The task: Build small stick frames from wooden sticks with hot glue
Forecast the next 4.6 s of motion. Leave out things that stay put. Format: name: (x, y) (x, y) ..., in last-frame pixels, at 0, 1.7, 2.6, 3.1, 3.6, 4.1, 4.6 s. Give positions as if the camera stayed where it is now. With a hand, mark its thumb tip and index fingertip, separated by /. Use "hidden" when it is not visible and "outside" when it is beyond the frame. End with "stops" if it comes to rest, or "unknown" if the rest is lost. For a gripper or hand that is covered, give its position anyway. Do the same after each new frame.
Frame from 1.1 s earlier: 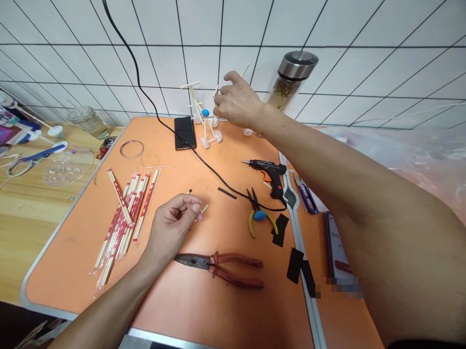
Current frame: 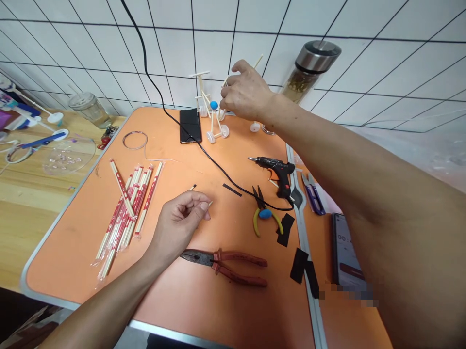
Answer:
red-handled pliers: (218, 262) (218, 262) (218, 262) (217, 264) (263, 238) (246, 227) (237, 228)
long wooden stick: (240, 85) hidden (228, 175) (195, 157) (212, 167) (221, 179) (246, 197)
left hand: (213, 202)/(210, 205) (209, 205)/(207, 199) (207, 199)/(202, 205) (194, 184)/(182, 192) (203, 207)/(193, 206) (206, 219)/(201, 212) (218, 227)/(209, 229)

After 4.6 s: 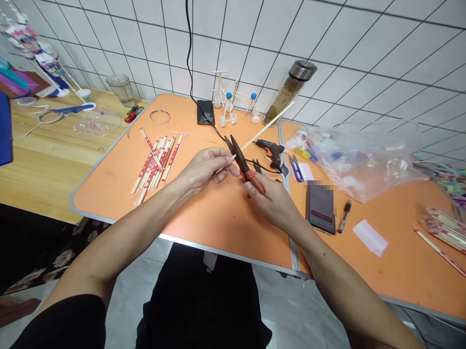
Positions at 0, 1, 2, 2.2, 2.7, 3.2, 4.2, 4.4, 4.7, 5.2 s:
red-handled pliers: (245, 170) (242, 171) (240, 174) (242, 174) (242, 174) (243, 174) (243, 175) (243, 177) (244, 178) (235, 198)
long wooden stick: (258, 134) (255, 147) (261, 149) (263, 149) (255, 151) (253, 151) (254, 152) (254, 152) (254, 154) (248, 182)
left hand: (236, 159)/(230, 161) (235, 165)/(231, 168) (233, 168)/(230, 169) (235, 169)/(231, 169) (232, 169)/(234, 169) (233, 169)/(234, 169) (233, 169)/(233, 170) (234, 170)/(233, 172) (233, 171)/(230, 170) (234, 194)/(242, 172)
right hand: (245, 182)/(243, 186) (247, 184)/(241, 175) (244, 186)/(237, 180) (246, 185)/(238, 180) (245, 185)/(237, 180) (244, 187)/(237, 179) (246, 187)/(243, 187) (244, 187)/(243, 189) (244, 189)/(243, 191) (233, 209)/(242, 217)

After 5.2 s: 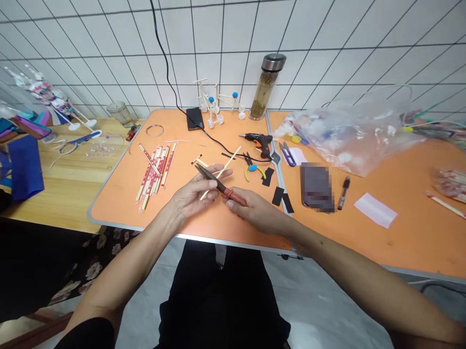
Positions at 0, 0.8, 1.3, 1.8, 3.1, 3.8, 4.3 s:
red-handled pliers: (224, 190) (224, 191) (239, 195) (239, 200) hidden (242, 194) (242, 194)
long wooden stick: (221, 172) (218, 167) (196, 157) (198, 152) (237, 176) stops
short wooden stick piece: hidden hidden (187, 192) (191, 191) hidden (241, 149) (228, 93)
left hand: (219, 186)/(225, 166) (219, 189)/(227, 167) (187, 149)/(210, 158) (178, 145)/(217, 154) (215, 145)/(239, 163) (246, 151)/(241, 166) (236, 159)/(238, 168)
right hand: (223, 200)/(234, 207) (223, 204)/(232, 209) (243, 204)/(241, 206) (235, 188)/(234, 182) (224, 197)/(226, 208) (238, 152)/(241, 157) (231, 103)/(229, 105)

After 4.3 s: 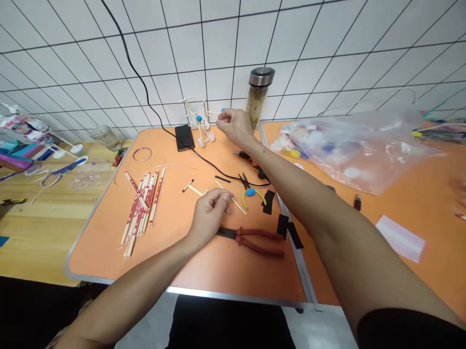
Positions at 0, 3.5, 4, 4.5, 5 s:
short wooden stick piece: (216, 113) (210, 114) (249, 201) (254, 206) (255, 204)
left hand: (230, 192)/(233, 199) (249, 225)/(251, 236) (195, 130)/(194, 134) unknown
right hand: (220, 122)/(218, 125) (216, 121)/(213, 122) (251, 201)/(248, 207) (259, 207)/(256, 215) (260, 204)/(258, 213)

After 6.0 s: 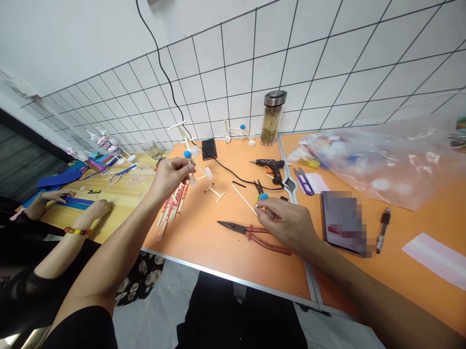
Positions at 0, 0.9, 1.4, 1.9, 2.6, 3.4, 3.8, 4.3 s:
short wooden stick piece: (259, 207) (260, 210) (260, 212) (258, 212) (243, 190) (233, 188) (231, 187) (211, 176)
stick tricycle model with blue seat: (188, 160) (176, 136) (185, 137) stops
left hand: (194, 167)/(194, 172) (183, 137)/(183, 139) (191, 139)/(192, 140) (191, 141)/(189, 141) (251, 198)/(245, 194) (226, 179)/(223, 190) (228, 176)/(225, 183) (213, 164)/(211, 171)
right hand: (264, 208)/(260, 213) (261, 210)/(259, 212) (260, 211)/(259, 216) (261, 210)/(260, 215) (246, 197)/(249, 200) (243, 188)/(244, 195) (240, 190)/(242, 197) (253, 205)/(255, 207)

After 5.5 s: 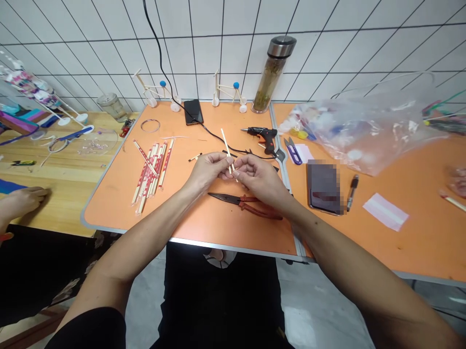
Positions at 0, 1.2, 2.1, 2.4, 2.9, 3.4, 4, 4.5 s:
long wooden stick: (229, 153) (248, 161) (247, 163) (246, 164) (244, 163) (224, 148) (226, 144) (234, 143)
short wooden stick piece: (229, 168) (240, 182) (237, 184) (237, 183) (236, 182) (227, 165) stops
left hand: (240, 156)/(233, 165) (251, 173)/(247, 180) (251, 177)/(246, 182) (249, 178)/(245, 181) (246, 178)/(242, 180) (236, 159)/(229, 163) (240, 157)/(231, 163) (240, 164)/(231, 166)
right hand: (234, 170)/(235, 168) (241, 154)/(250, 161) (233, 171)/(245, 165) (233, 171)/(245, 165) (233, 165)/(243, 165) (231, 174)/(233, 173) (242, 168)/(239, 173) (247, 184)/(245, 181)

